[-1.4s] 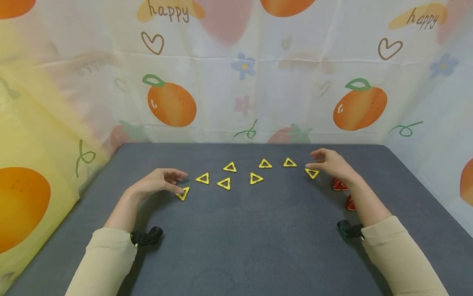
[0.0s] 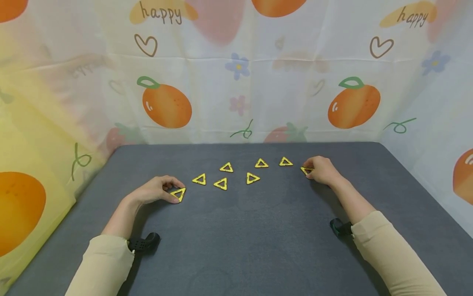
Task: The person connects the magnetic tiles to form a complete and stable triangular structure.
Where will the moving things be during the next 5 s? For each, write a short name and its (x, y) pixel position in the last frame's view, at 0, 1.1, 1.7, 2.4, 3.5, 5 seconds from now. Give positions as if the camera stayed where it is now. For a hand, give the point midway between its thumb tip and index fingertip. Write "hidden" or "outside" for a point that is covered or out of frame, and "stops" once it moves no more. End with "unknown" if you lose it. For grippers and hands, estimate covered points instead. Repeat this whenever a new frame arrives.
yellow and red triangular magnetic tile: (179, 195) (195, 191) (245, 204) (268, 224) stops
yellow and red triangular magnetic tile: (307, 171) (306, 171) (307, 171) (306, 171) (307, 171) (284, 186)
left hand: (180, 194) (195, 189) (241, 201) (263, 221) stops
right hand: (300, 171) (299, 171) (299, 171) (299, 171) (299, 171) (276, 186)

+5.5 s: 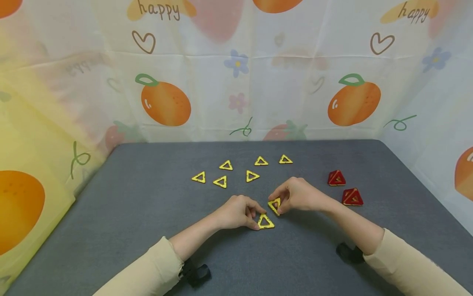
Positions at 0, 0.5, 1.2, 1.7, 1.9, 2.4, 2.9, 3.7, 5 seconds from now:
yellow and red triangular magnetic tile: (275, 206) (275, 213) (271, 215) stops
left hand: (259, 220) (258, 221) (258, 221) (256, 221) (256, 222) (256, 221) (251, 201) (249, 173) (250, 174)
right hand: (269, 206) (269, 214) (265, 217) (263, 221) stops

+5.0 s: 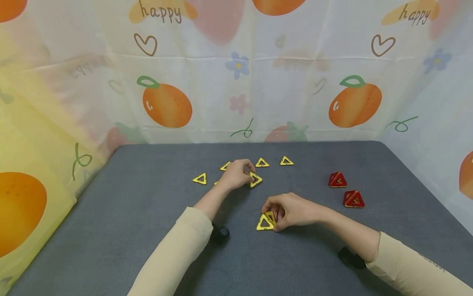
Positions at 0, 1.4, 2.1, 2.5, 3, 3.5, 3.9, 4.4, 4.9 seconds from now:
yellow and red triangular magnetic tile: (255, 179) (256, 217) (260, 217) (261, 218) (261, 219) stops
left hand: (251, 175) (252, 215) (256, 217) (258, 218) (259, 219) (259, 219) (257, 221) (253, 217) (223, 181)

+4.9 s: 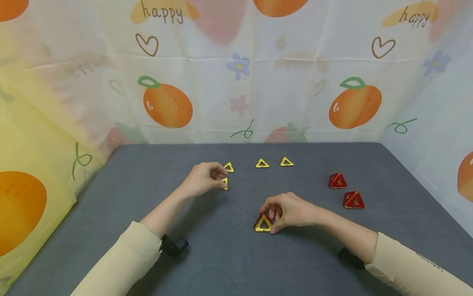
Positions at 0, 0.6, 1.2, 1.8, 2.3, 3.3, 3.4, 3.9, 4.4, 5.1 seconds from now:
yellow and red triangular magnetic tile: (223, 184) (223, 183) (223, 183) (223, 185) (232, 188) (257, 214) (260, 216) (263, 221) stops
left hand: (223, 181) (220, 181) (223, 181) (222, 182) (230, 188) (254, 212) (256, 213) (258, 218) (258, 220) (256, 225)

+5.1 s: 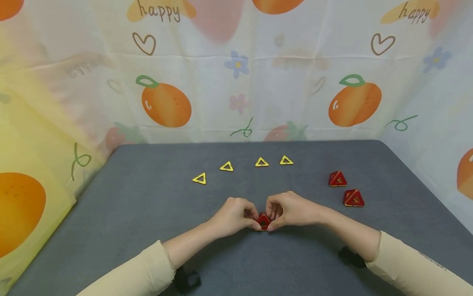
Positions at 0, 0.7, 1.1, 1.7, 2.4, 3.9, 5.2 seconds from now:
yellow and red triangular magnetic tile: (263, 225) (266, 224) (274, 212) (300, 183) (311, 182) stops
yellow and red triangular magnetic tile: (267, 220) (269, 219) (277, 207) (303, 178) (314, 177) (314, 178) hidden
yellow and red triangular magnetic tile: (261, 220) (264, 219) (272, 207) (298, 179) (308, 178) stops
yellow and red triangular magnetic tile: (263, 222) (266, 221) (274, 209) (300, 181) (310, 181) stops
left hand: (255, 224) (258, 224) (267, 211) (291, 181) (300, 180) (208, 152) (200, 174)
right hand: (264, 223) (267, 224) (274, 212) (300, 184) (312, 181) (284, 147) (280, 157)

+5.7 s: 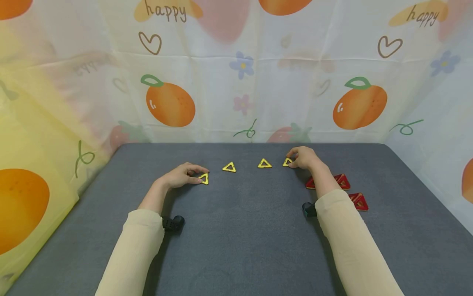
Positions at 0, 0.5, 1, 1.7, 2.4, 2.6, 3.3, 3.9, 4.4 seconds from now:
yellow triangular magnetic tile: (203, 178) (204, 178) (211, 181) (264, 218) (270, 224) stops
yellow triangular magnetic tile: (288, 163) (289, 163) (288, 163) (288, 162) (288, 162) (288, 162) (288, 163) (278, 161) (281, 192)
left hand: (203, 176) (203, 176) (211, 177) (261, 213) (265, 219) (263, 221) stops

